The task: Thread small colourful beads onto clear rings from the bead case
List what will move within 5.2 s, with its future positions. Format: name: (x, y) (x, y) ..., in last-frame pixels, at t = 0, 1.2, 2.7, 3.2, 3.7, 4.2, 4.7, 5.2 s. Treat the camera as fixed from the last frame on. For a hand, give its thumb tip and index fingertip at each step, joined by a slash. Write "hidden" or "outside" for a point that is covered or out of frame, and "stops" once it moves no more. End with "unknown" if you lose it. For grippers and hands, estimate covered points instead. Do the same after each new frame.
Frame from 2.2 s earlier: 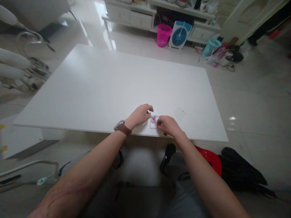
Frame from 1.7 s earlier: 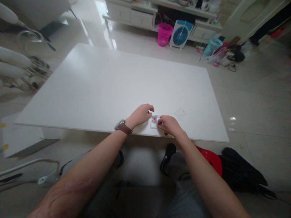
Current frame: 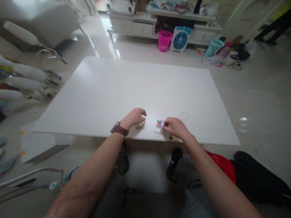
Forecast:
left hand: (144, 119)/(146, 118) (142, 118)/(143, 119) (163, 113)/(162, 112) (163, 112)/(164, 110) (164, 111)/(163, 109) (164, 111)/(163, 110) (165, 113)/(163, 112) (166, 114)/(164, 113)
right hand: (165, 127)/(165, 129) (165, 125)/(166, 127) (163, 112)/(164, 112) (162, 112)/(164, 111) (163, 112)/(165, 111) (166, 109)/(168, 110) stops

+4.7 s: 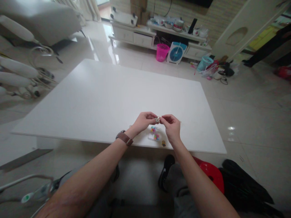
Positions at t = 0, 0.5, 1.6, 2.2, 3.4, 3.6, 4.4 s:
right hand: (160, 117)/(162, 118) (161, 117)/(163, 117) (155, 121)/(158, 121) stops

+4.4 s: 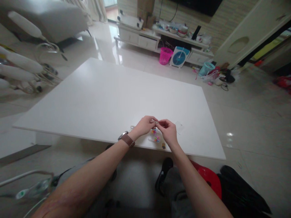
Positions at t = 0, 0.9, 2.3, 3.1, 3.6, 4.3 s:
small clear ring: (156, 123) (158, 131) hidden hidden hidden hidden
small clear ring: hidden hidden (160, 129) (156, 121) stops
left hand: (155, 124)/(159, 123) (141, 117)/(144, 116) (134, 123)/(136, 121) (155, 123)/(153, 118) (157, 125)/(155, 122) (159, 123)/(157, 121)
right hand: (156, 123)/(157, 123) (159, 133)/(157, 134) (162, 130)/(161, 131) (154, 123)/(156, 122) (155, 123)/(158, 122) (156, 121)/(157, 122)

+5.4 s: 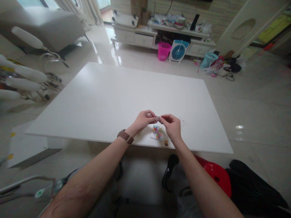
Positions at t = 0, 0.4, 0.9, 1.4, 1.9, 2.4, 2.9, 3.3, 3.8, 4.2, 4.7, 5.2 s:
small clear ring: (160, 117) (161, 117) (162, 117) (163, 116) (165, 115) (161, 116) (162, 117) (161, 117) (161, 118) (157, 118) stops
right hand: (159, 117)/(160, 118) (161, 117)/(162, 117) (162, 116)/(163, 117) (163, 115)/(165, 115) (166, 113)/(168, 113) (162, 116)/(162, 116) (162, 116)/(162, 117) (162, 116)/(162, 116) (163, 115)/(162, 117) (157, 119)/(158, 119) (158, 120)/(159, 120) (158, 119)/(160, 120)

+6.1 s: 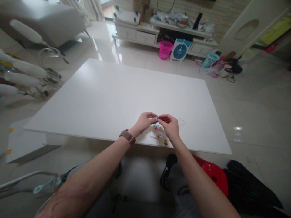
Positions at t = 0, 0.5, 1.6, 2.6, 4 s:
left hand: (160, 120)/(158, 118) (160, 119)/(158, 118) (159, 120)/(159, 118) (158, 121)/(157, 120) (151, 119)/(153, 117)
right hand: (157, 119)/(158, 118) (158, 119)/(158, 119) (158, 120)/(159, 120) (157, 119)/(159, 120) (163, 127)/(161, 127)

